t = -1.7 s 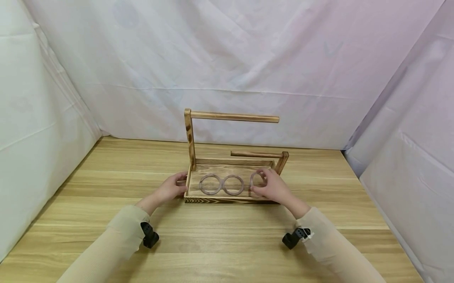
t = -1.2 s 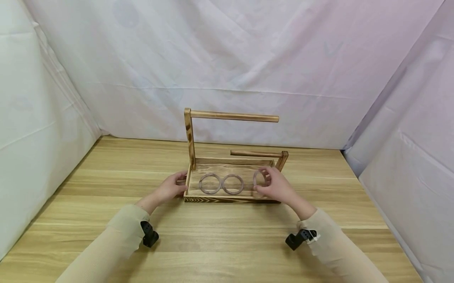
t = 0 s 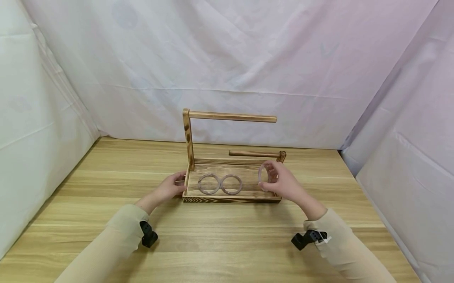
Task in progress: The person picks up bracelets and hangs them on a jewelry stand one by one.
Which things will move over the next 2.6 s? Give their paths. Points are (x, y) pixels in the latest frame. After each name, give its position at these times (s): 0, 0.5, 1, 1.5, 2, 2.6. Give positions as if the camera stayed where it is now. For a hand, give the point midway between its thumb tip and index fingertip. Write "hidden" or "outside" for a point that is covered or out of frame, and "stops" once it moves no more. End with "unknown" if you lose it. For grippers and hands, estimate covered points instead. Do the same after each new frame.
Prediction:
pale purple bangle bracelet: (265, 175) (266, 174) (268, 170) (270, 167) (275, 159) (281, 146)
right hand: (262, 175) (264, 172) (267, 167) (270, 162) (276, 153) (282, 140)

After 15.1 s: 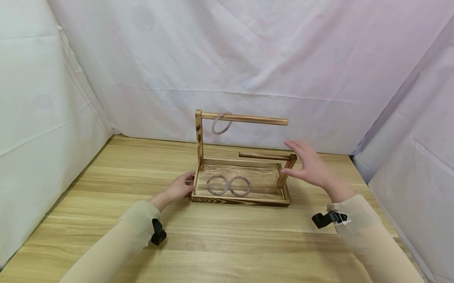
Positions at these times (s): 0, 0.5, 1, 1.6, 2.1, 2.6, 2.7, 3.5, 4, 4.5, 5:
right hand: (285, 157) (276, 169) (260, 182) (247, 180) (240, 180) (234, 183) (234, 184) (232, 187) (235, 182) (238, 182) (240, 184)

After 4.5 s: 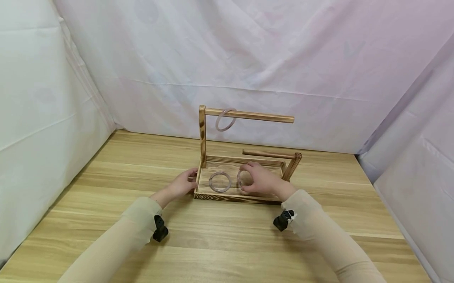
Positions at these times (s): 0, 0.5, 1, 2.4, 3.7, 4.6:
pale purple bangle bracelet: (245, 180) (248, 181) (251, 180) (267, 171) (288, 150) (296, 134)
right hand: (241, 180) (243, 181) (246, 182) (264, 172) (290, 144) (296, 129)

